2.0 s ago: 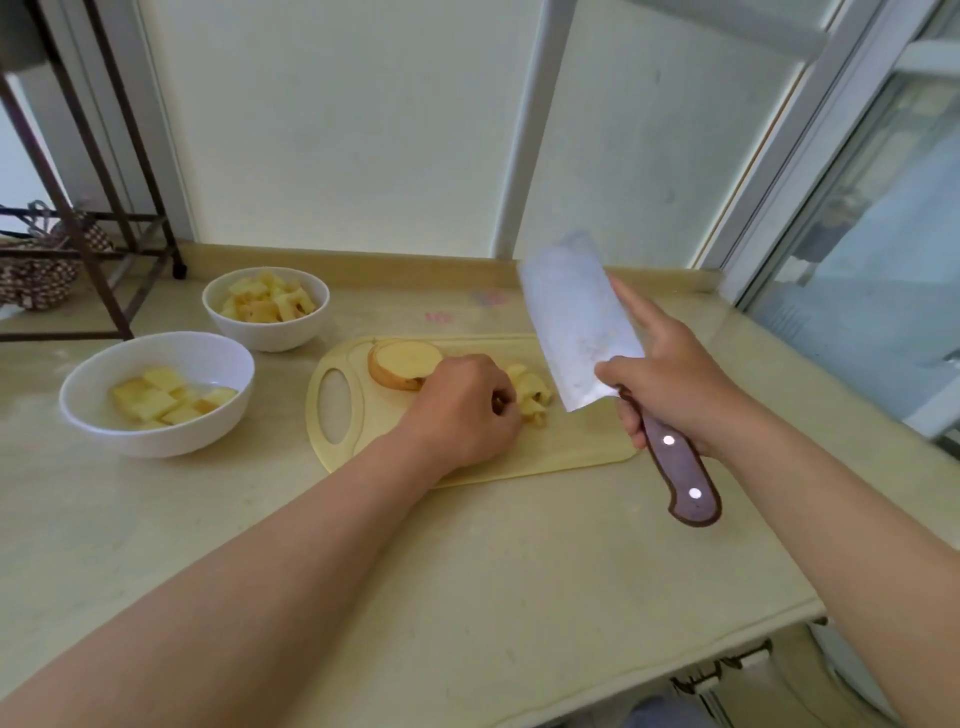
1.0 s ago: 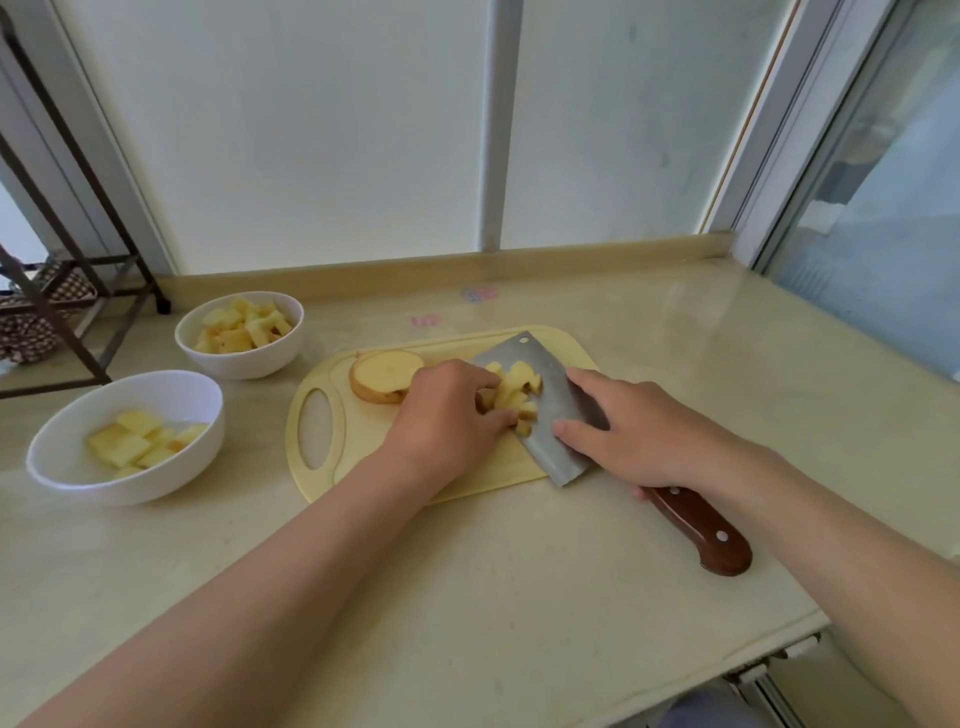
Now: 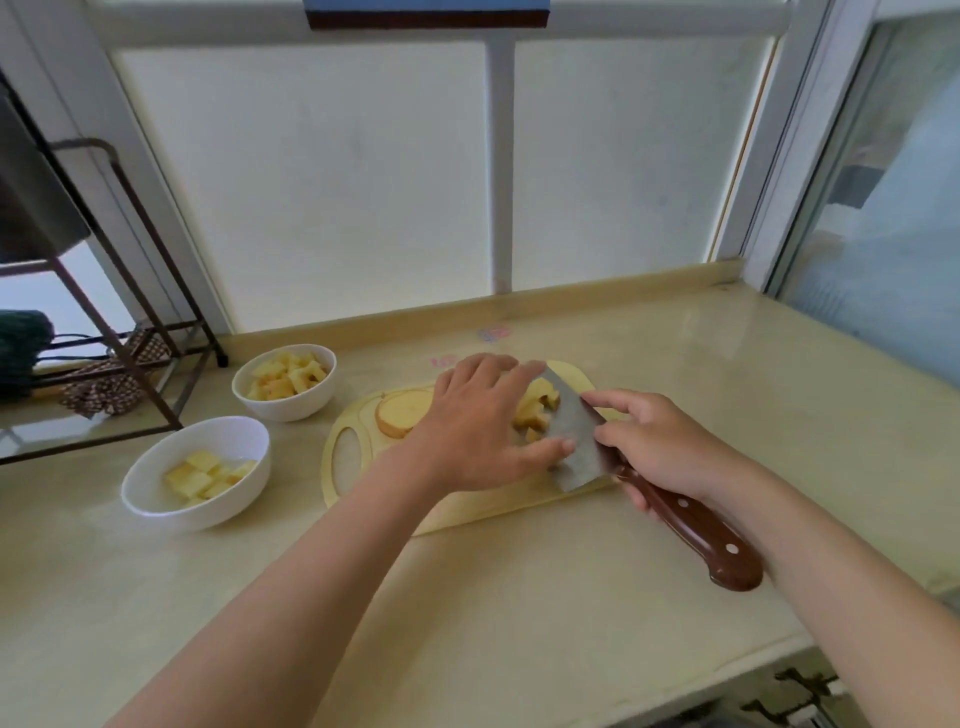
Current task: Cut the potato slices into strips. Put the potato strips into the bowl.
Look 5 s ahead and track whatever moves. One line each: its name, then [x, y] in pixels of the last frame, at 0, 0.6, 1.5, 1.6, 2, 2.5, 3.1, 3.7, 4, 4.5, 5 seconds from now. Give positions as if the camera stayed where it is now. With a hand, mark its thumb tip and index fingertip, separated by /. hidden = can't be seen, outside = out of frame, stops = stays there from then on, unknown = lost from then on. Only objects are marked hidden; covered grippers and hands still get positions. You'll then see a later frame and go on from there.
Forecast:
cleaver with brown wooden handle: [600, 455] [390, 462] [389, 449] [409, 443] [489, 422] [568, 432] [562, 439] [585, 415] [594, 410] [632, 415] [609, 418]
thick potato slice: [405, 408] [405, 408] [405, 408] [405, 408] [405, 408] [419, 405] [416, 403] [464, 407] [510, 434] [519, 431] [544, 430]
left hand: [569, 436]/[547, 359] [367, 421]/[372, 408] [210, 434]/[217, 450] [215, 430]/[217, 448] [249, 403]/[267, 388] [429, 425]/[423, 392] [428, 421]/[419, 379] [461, 398]/[465, 387] [481, 408]/[471, 397] [515, 441]/[514, 405] [534, 440]/[543, 426]
right hand: [605, 428]/[576, 388] [389, 424]/[336, 417] [393, 413]/[343, 399] [414, 410]/[364, 394] [500, 397]/[456, 373] [583, 413]/[548, 383] [581, 421]/[546, 388] [605, 406]/[581, 369] [612, 407]/[590, 367] [635, 399]/[600, 360] [605, 403]/[561, 356]

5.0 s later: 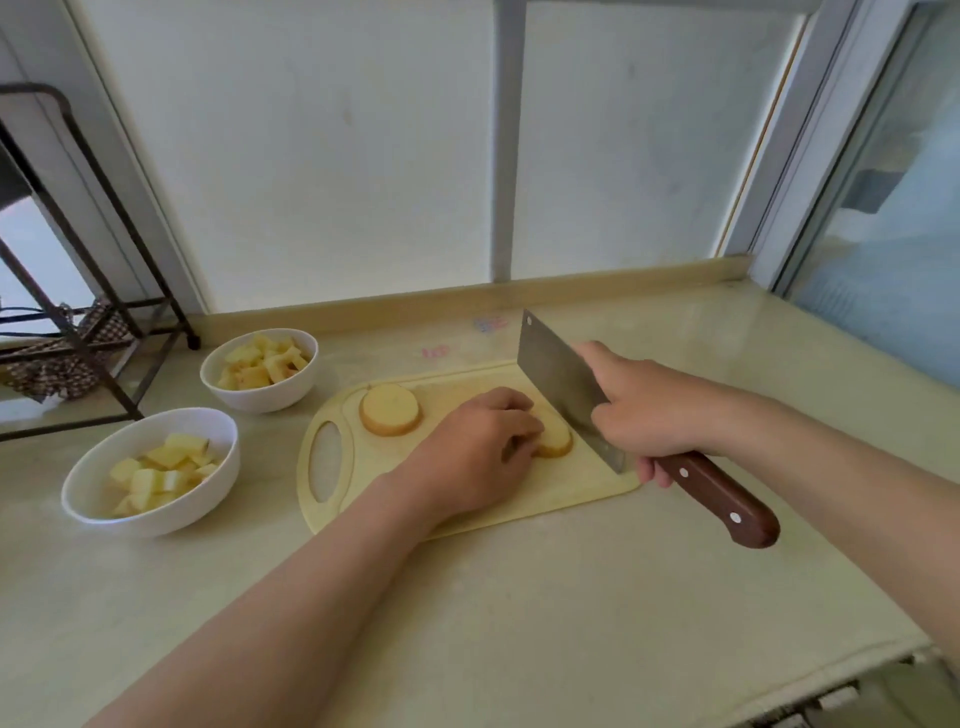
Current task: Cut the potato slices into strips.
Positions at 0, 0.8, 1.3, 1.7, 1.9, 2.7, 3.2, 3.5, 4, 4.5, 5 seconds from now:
cleaver with brown wooden handle: [615, 422] [605, 430] [621, 457] [567, 407] [576, 408] [613, 461] [566, 415] [579, 437] [539, 422] [560, 435] [574, 445]
thick potato slice: [543, 432] [518, 431] stops
left hand: [532, 443]/[542, 428] [518, 440]/[531, 429] [519, 438]/[529, 429] [516, 440]/[524, 436] [514, 439]/[516, 438] [515, 435]/[516, 436] [507, 437]/[508, 438] [508, 432]/[508, 435] [501, 435]/[504, 437] [497, 431]/[504, 435] [498, 427]/[509, 435]
right hand: [611, 406]/[564, 352] [600, 414]/[561, 318] [623, 444]/[564, 352] [564, 395]/[514, 313] [578, 397]/[540, 306] [614, 444]/[546, 357] [570, 406]/[529, 313] [583, 428]/[537, 329] [536, 408]/[481, 324] [567, 426]/[529, 322] [564, 427]/[507, 342]

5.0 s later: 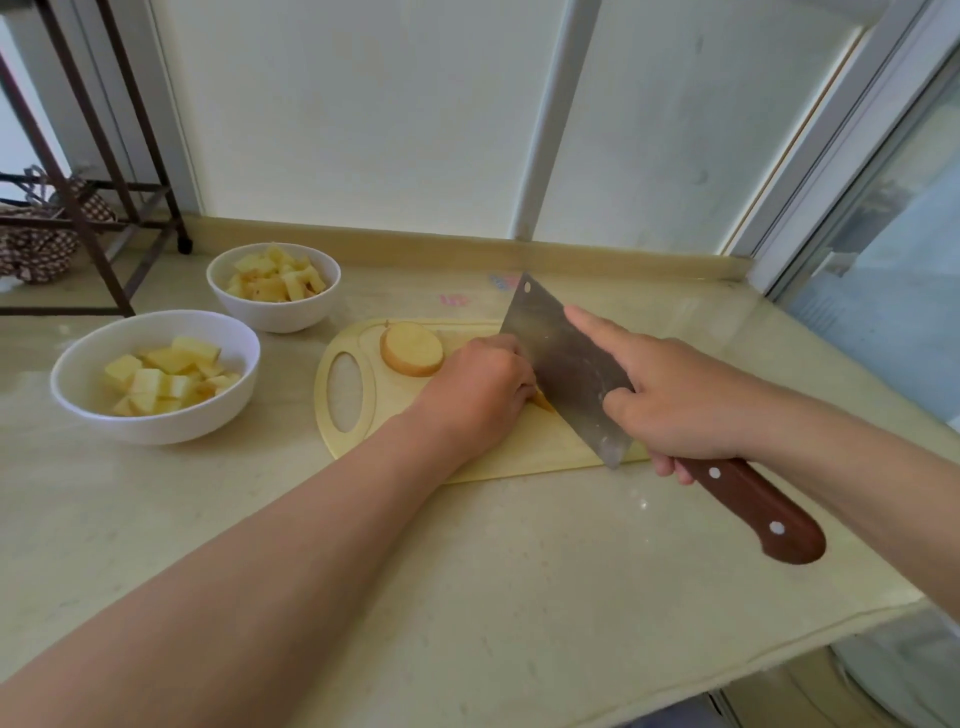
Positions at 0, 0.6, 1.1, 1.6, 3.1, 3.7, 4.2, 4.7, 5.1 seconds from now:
cleaver with brown wooden handle: [618, 405] [613, 404] [634, 357] [631, 351] [627, 354] [624, 357] [628, 358] [630, 365] [629, 393]
thick potato slice: [538, 395] [538, 395] [553, 368] [570, 371] [545, 386] [543, 385] [525, 382] [521, 385] [529, 387]
left hand: [529, 381]/[537, 391] [528, 382]/[531, 392] [540, 385]/[529, 369] [593, 412]/[573, 338] [549, 405]/[540, 348] [556, 385]/[544, 373] [543, 402]/[543, 347] [527, 406]/[540, 349] [543, 398]/[544, 352]
right hand: [611, 386]/[561, 293] [610, 379]/[564, 291] [634, 347]/[619, 292] [632, 343]/[626, 290] [627, 347]/[619, 292] [624, 349]/[620, 292] [626, 349]/[625, 295] [634, 358]/[621, 296] [635, 379]/[583, 284]

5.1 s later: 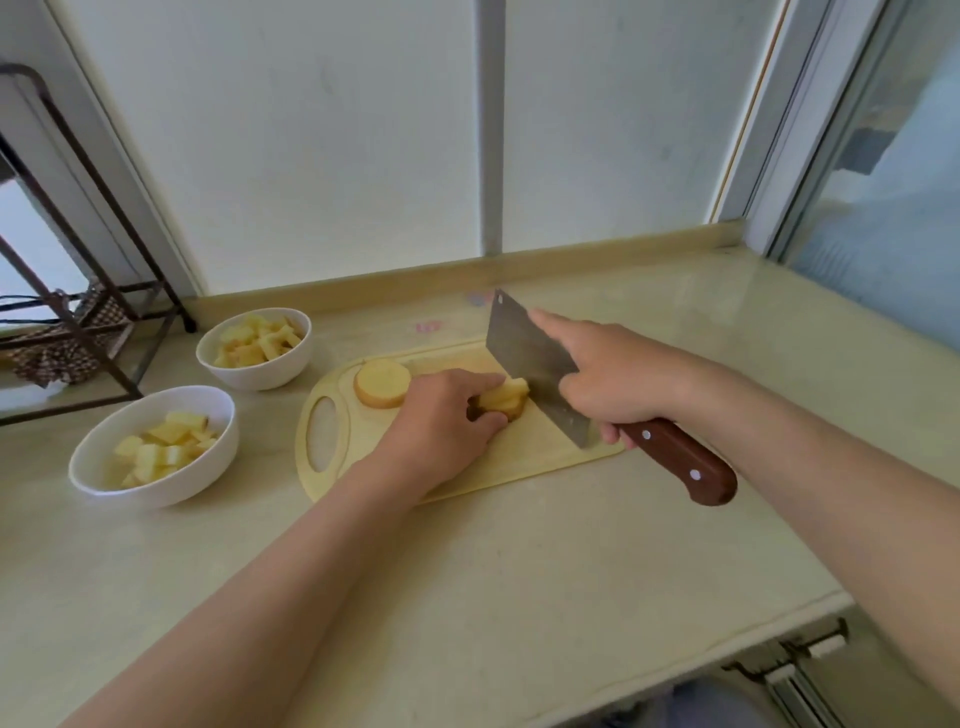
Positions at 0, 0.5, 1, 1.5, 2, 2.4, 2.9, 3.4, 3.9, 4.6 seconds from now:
cleaver with brown wooden handle: [582, 393] [585, 388] [585, 414] [542, 386] [556, 399] [565, 416] [520, 382] [538, 402] [535, 398] [538, 409]
left hand: [504, 411]/[503, 366] [507, 408]/[507, 382] [502, 407]/[502, 380] [498, 411]/[496, 394] [490, 405]/[483, 395] [488, 402]/[480, 398] [474, 400]/[475, 401] [471, 400]/[480, 392] [466, 400]/[475, 400] [466, 400]/[476, 402]
right hand: [582, 379]/[523, 296] [585, 375]/[545, 279] [587, 400]/[532, 307] [538, 375]/[490, 292] [561, 390]/[521, 288] [566, 404]/[505, 317] [526, 374]/[483, 284] [547, 393]/[504, 291] [539, 386]/[499, 287] [534, 396]/[479, 304]

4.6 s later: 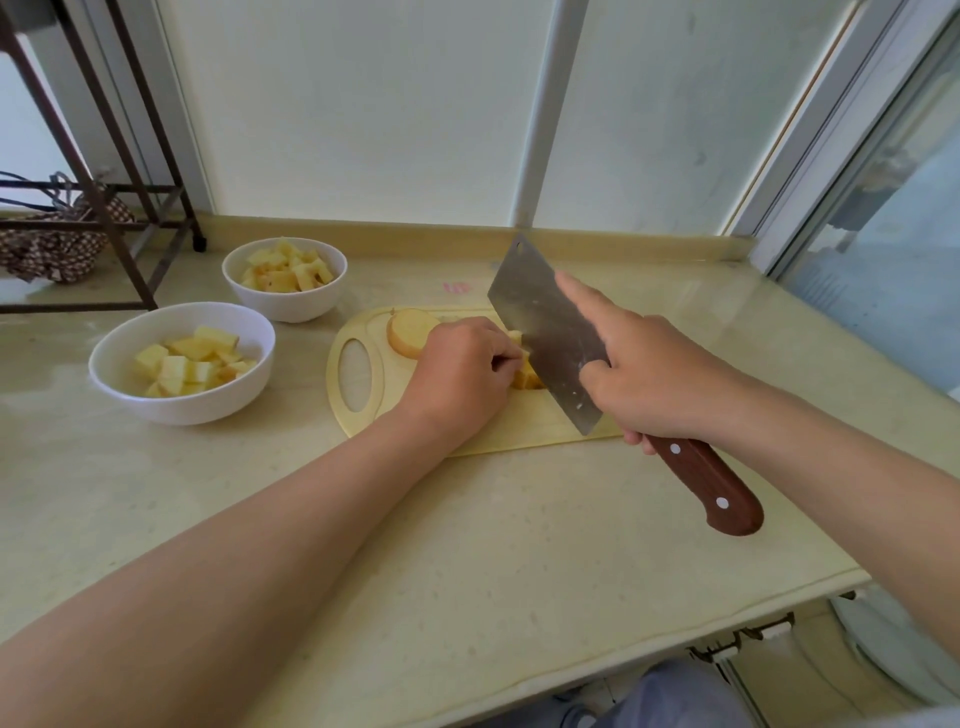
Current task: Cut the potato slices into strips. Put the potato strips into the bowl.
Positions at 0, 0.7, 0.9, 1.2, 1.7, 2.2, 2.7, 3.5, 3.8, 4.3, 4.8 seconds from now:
cleaver with brown wooden handle: [594, 375] [597, 392] [602, 365] [647, 360] [649, 398] [591, 420] [615, 375] [303, 360] [390, 322] [522, 326] [587, 365]
thick potato slice: [522, 368] [522, 368] [522, 368] [522, 368] [534, 361] [561, 340] hidden hidden hidden hidden hidden
left hand: [509, 361]/[518, 364] [512, 354]/[522, 352] [500, 353]/[506, 363] [498, 353]/[503, 358] [554, 361]/[521, 319] [570, 332]/[556, 350] [621, 283]/[605, 306] [219, 271]/[238, 290] [192, 317]/[191, 359] [317, 291]/[325, 267] [453, 346]/[419, 295]
right hand: [593, 362]/[548, 263] [586, 373]/[536, 282] [605, 347]/[561, 262] [647, 350]/[622, 279] [650, 384]/[620, 335] [594, 395]/[562, 367] [635, 348]/[607, 290] [306, 331]/[250, 316] [395, 297]/[342, 256] [531, 306]/[497, 253] [596, 350]/[573, 304]

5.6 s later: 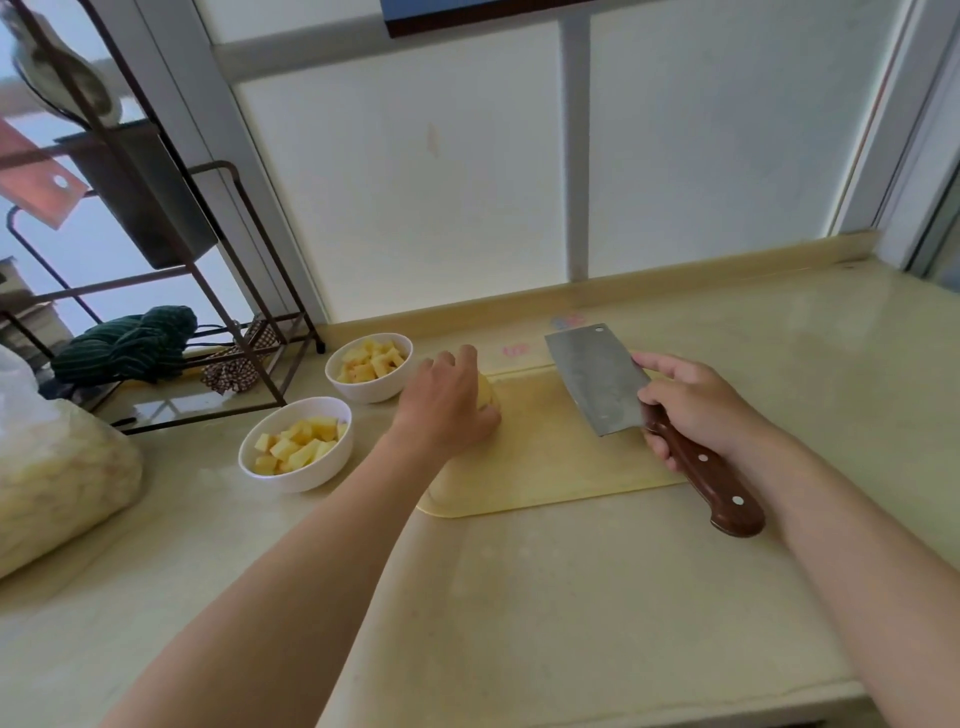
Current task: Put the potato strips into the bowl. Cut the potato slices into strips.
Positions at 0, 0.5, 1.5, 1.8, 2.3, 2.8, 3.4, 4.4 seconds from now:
cleaver with brown wooden handle: [638, 413] [668, 397] [697, 409] [662, 421] [654, 426] [667, 458] [639, 415] [609, 405]
round potato slice: [475, 392] [585, 428] stops
left hand: [493, 397]/[468, 364] [611, 435]/[574, 397] [594, 441]/[593, 430] [592, 437]/[594, 430] [585, 441]/[592, 431] [582, 436]/[590, 435] [574, 440]/[579, 438] [568, 440]/[574, 441]
right hand: [644, 396]/[622, 352] [680, 386]/[662, 340] [691, 401]/[644, 358] [655, 412]/[609, 362] [653, 420]/[597, 327] [673, 450]/[604, 351] [639, 413]/[609, 311] [611, 404]/[566, 311]

